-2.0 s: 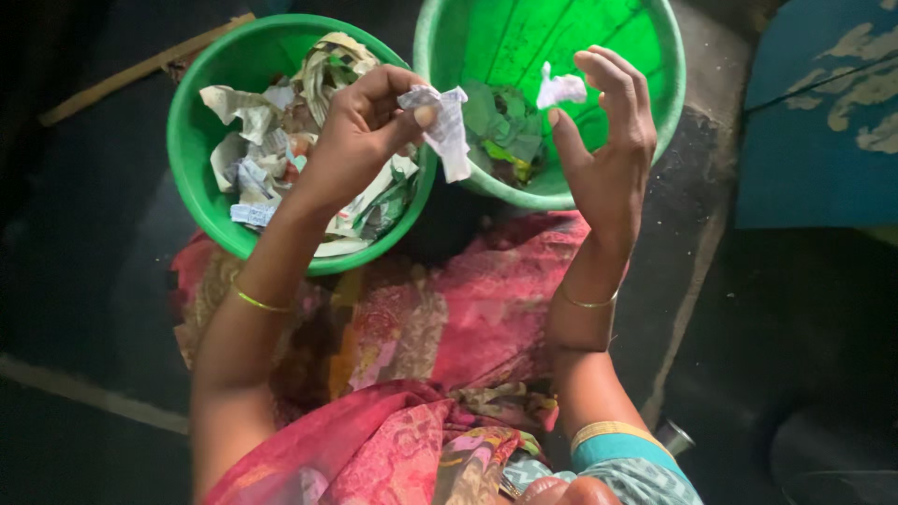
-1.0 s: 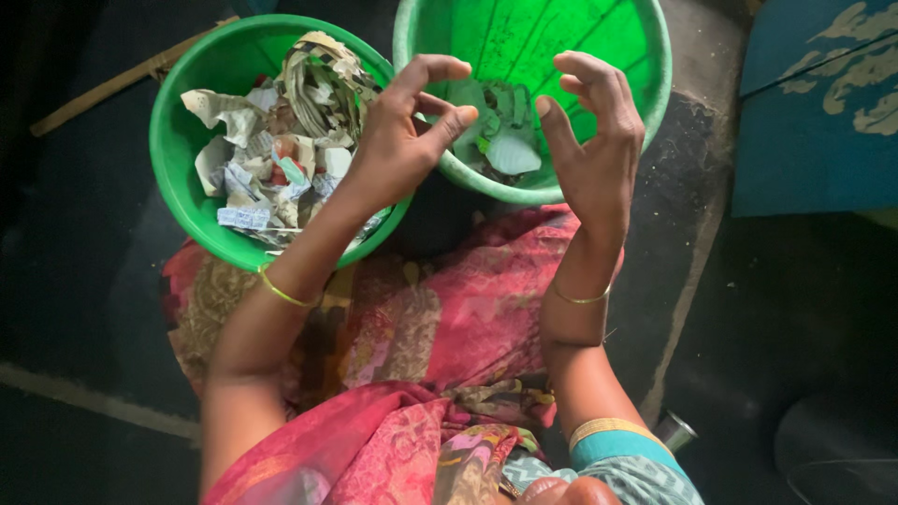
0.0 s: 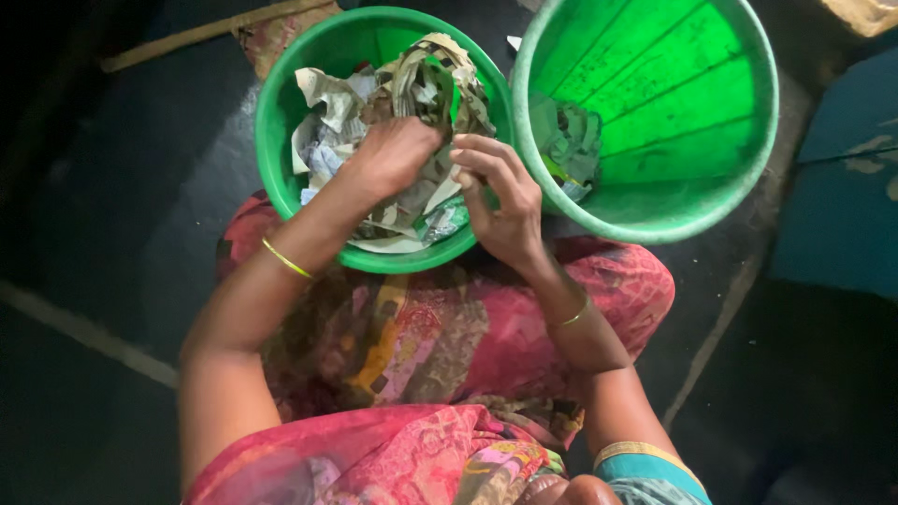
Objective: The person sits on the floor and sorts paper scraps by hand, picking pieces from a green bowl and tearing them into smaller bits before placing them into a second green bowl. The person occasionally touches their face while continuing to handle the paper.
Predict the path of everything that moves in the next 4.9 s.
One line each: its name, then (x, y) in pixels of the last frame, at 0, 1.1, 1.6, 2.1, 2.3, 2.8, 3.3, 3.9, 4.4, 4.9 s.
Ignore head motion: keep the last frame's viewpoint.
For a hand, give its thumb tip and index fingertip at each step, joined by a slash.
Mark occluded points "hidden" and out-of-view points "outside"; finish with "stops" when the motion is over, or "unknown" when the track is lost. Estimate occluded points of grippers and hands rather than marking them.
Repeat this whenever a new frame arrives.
cream card piece with 3M print: hidden (473, 92) (489, 121) (545, 102) (632, 82) (653, 129) (653, 129) (653, 129) hidden hidden
green and silver wrapper: (442, 220) (442, 220) (442, 220) (442, 220) (442, 220) (442, 220) (442, 220) (447, 170) (474, 134) (479, 138)
left hand: (419, 154)/(422, 153) (440, 97)/(436, 87) (443, 117)/(450, 100) (431, 134)/(422, 116) (426, 139)/(420, 121) (436, 158)/(432, 142) (432, 200)/(440, 170) (448, 174)/(447, 148) (441, 132)/(445, 99) (443, 160)/(451, 113)
right hand: (464, 171)/(460, 155) (483, 163)/(497, 127) (487, 169)/(495, 128) (508, 184)/(508, 149) (564, 175)/(578, 133) (586, 136)/(619, 93) (573, 139)/(586, 110) (570, 139)/(580, 112) (570, 136)/(576, 117) (491, 185)/(517, 136)

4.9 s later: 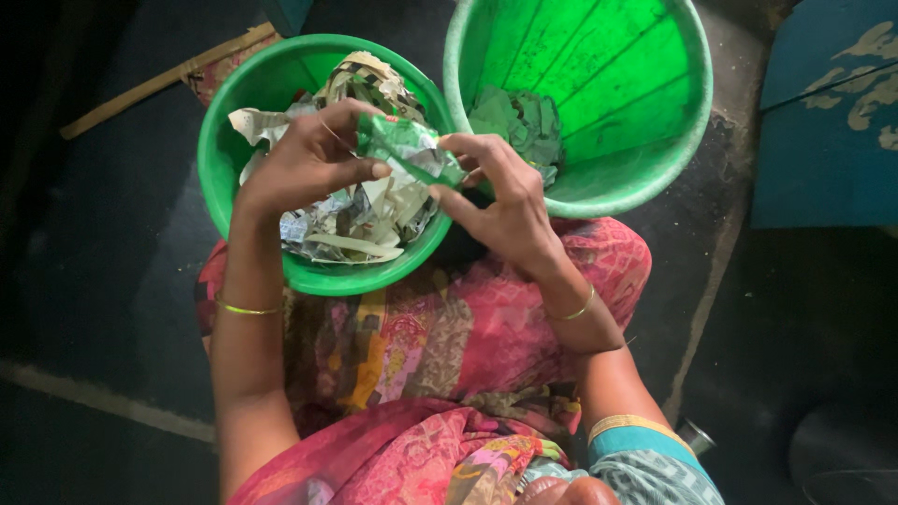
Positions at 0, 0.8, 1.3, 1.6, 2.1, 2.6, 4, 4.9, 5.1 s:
green and silver wrapper: (410, 149) (532, 168) hidden hidden hidden hidden hidden hidden hidden
curved cream card piece: hidden (395, 192) (395, 192) (395, 192) (395, 192) (395, 192) (402, 178) (613, 117) (575, 108)
left hand: (386, 173)/(386, 125) (380, 158)/(384, 134) (388, 208)/(388, 159) (371, 185)/(394, 137) (383, 153)/(386, 146) (371, 146)/(366, 123) (378, 156)/(377, 142) (534, 182)/(555, 144) (516, 206)/(536, 164)
right hand: (434, 191)/(447, 140) (492, 136)/(503, 109) (413, 182)/(406, 151) (413, 184)/(406, 154) (411, 191)/(413, 136) (429, 168)/(431, 158) (518, 123)/(524, 107) (645, 124)/(666, 114) (607, 122)/(648, 92)

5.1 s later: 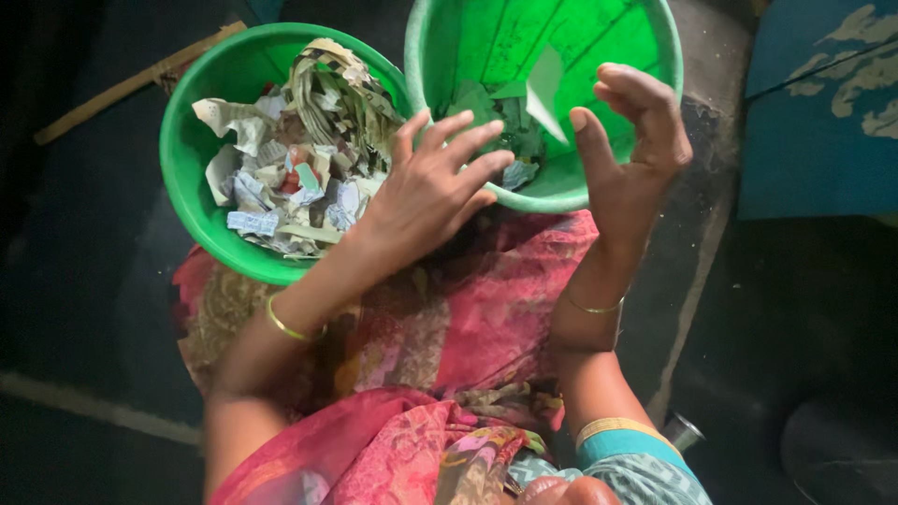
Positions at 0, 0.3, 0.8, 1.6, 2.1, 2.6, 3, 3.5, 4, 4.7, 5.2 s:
green tub of paper scraps: (292, 154) (273, 152) (215, 101) (2, 157) (2, 157) (2, 157) (136, 80) (239, 66) (240, 74) (267, 119) (274, 121)
green bucket with pale rim: (544, 79) (544, 79) (491, 42) (463, 18) (524, 55) stops
curved cream card piece: (544, 95) (499, 98) stops
left hand: (488, 200)/(504, 156) (409, 246)/(405, 184) (339, 190)/(350, 171) (386, 188)/(391, 151) (378, 235)/(374, 232) (369, 161)/(368, 165) (377, 203)/(365, 190) (399, 251)/(388, 240) (399, 254)/(390, 238) (403, 251)/(398, 230) (407, 253)/(400, 235)
right hand: (573, 110)/(611, 77) (472, 122)/(484, 89) (374, 122)/(380, 78) (405, 87)/(394, 67) (315, 37)/(315, 36) (205, 68)/(224, 51) (255, 140)/(247, 114) (330, 179)/(313, 151) (333, 191)/(312, 172) (328, 248)/(322, 237) (325, 246)/(323, 236)

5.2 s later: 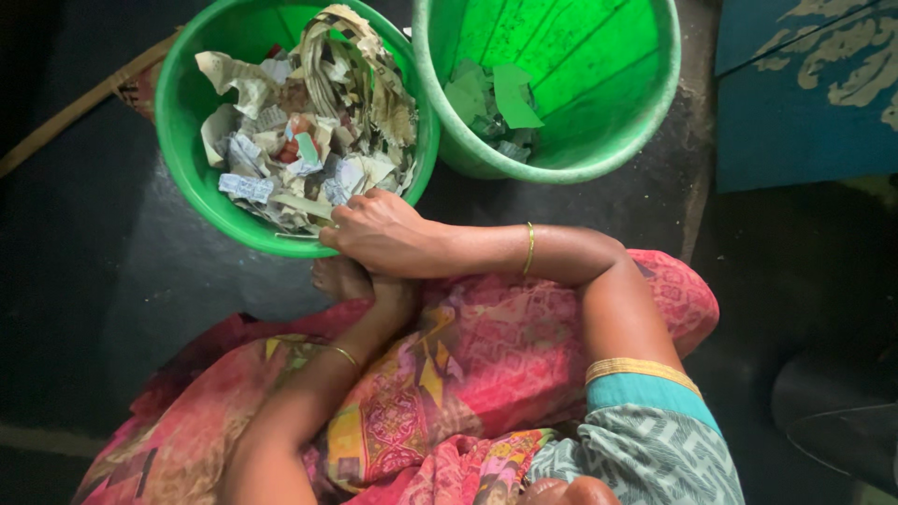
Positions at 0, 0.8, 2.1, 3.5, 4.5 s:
green tub of paper scraps: (297, 119) (297, 123) (290, 127) (273, 189) (273, 189)
crumpled beige printed paper: hidden hidden hidden (287, 119) (299, 141)
left hand: (415, 257)/(408, 239) (416, 255)/(406, 242) (428, 265)/(412, 257) (236, 183)/(244, 170) (227, 176)/(243, 131)
right hand: (345, 248)/(341, 238) (344, 246)/(343, 238) (369, 242)/(355, 221) (281, 207)/(265, 182) (295, 215)/(289, 192)

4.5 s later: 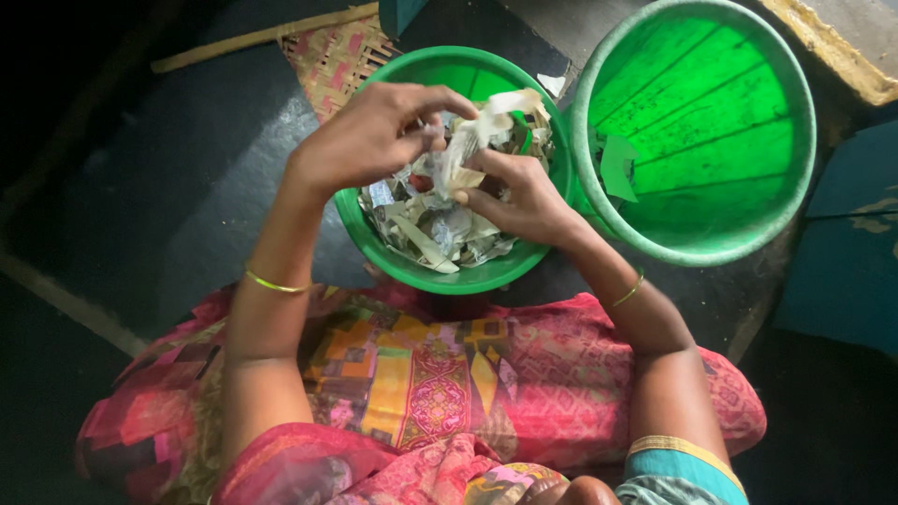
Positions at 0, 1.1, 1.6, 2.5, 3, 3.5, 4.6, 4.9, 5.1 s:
crumpled beige printed paper: (474, 137) (454, 144) (482, 161) (688, 108) (622, 151) stops
torn printed paper strip: hidden hidden hidden hidden hidden hidden (513, 136) (590, 107) (670, 97)
left hand: (436, 144)/(470, 114) (421, 128)/(421, 121) (453, 150)/(454, 139) (449, 112)/(441, 87) (414, 140)/(413, 120) (405, 119)/(413, 104) (469, 129)/(448, 120) (469, 123)/(444, 117) (471, 118)/(460, 113)
right hand: (459, 197)/(463, 176) (485, 153)/(488, 111) (458, 186)/(474, 122) (663, 125)/(711, 65) (462, 193)/(463, 180) (468, 218)/(456, 203) (525, 155)/(536, 136) (613, 121)/(632, 116) (692, 109)/(710, 100)

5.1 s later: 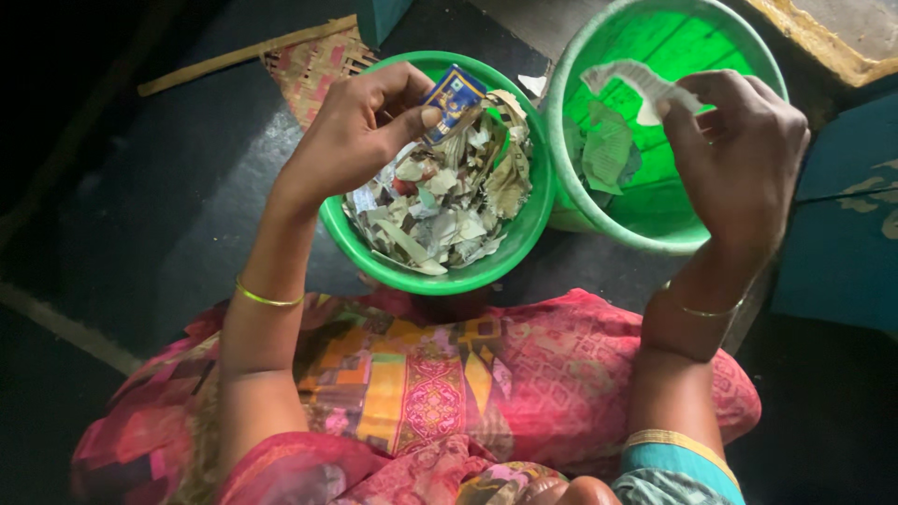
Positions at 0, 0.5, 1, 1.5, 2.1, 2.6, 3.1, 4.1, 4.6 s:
small blue packet: (452, 101) (505, 140) (623, 102) hidden hidden hidden hidden hidden hidden
thin white paper piece: hidden hidden hidden hidden hidden hidden hidden (502, 120) (643, 89)
brown cardboard scrap: hidden hidden hidden hidden hidden hidden (384, 131) (414, 105) (428, 105)
left hand: (442, 117)/(432, 113) (481, 157)/(481, 138) (421, 121)/(410, 103) (375, 148)/(380, 149) (383, 156)/(383, 151) (383, 145)/(386, 143) (360, 118)/(368, 94) (405, 111)/(405, 91) (422, 106)/(420, 95)
right hand: (661, 95)/(678, 85) (525, 165)/(537, 134) (644, 102)/(663, 90) (453, 199)/(460, 185) (461, 225)/(458, 217) (460, 228)/(456, 223) (446, 212)/(449, 199) (527, 125)/(529, 112) (700, 102)/(689, 78)

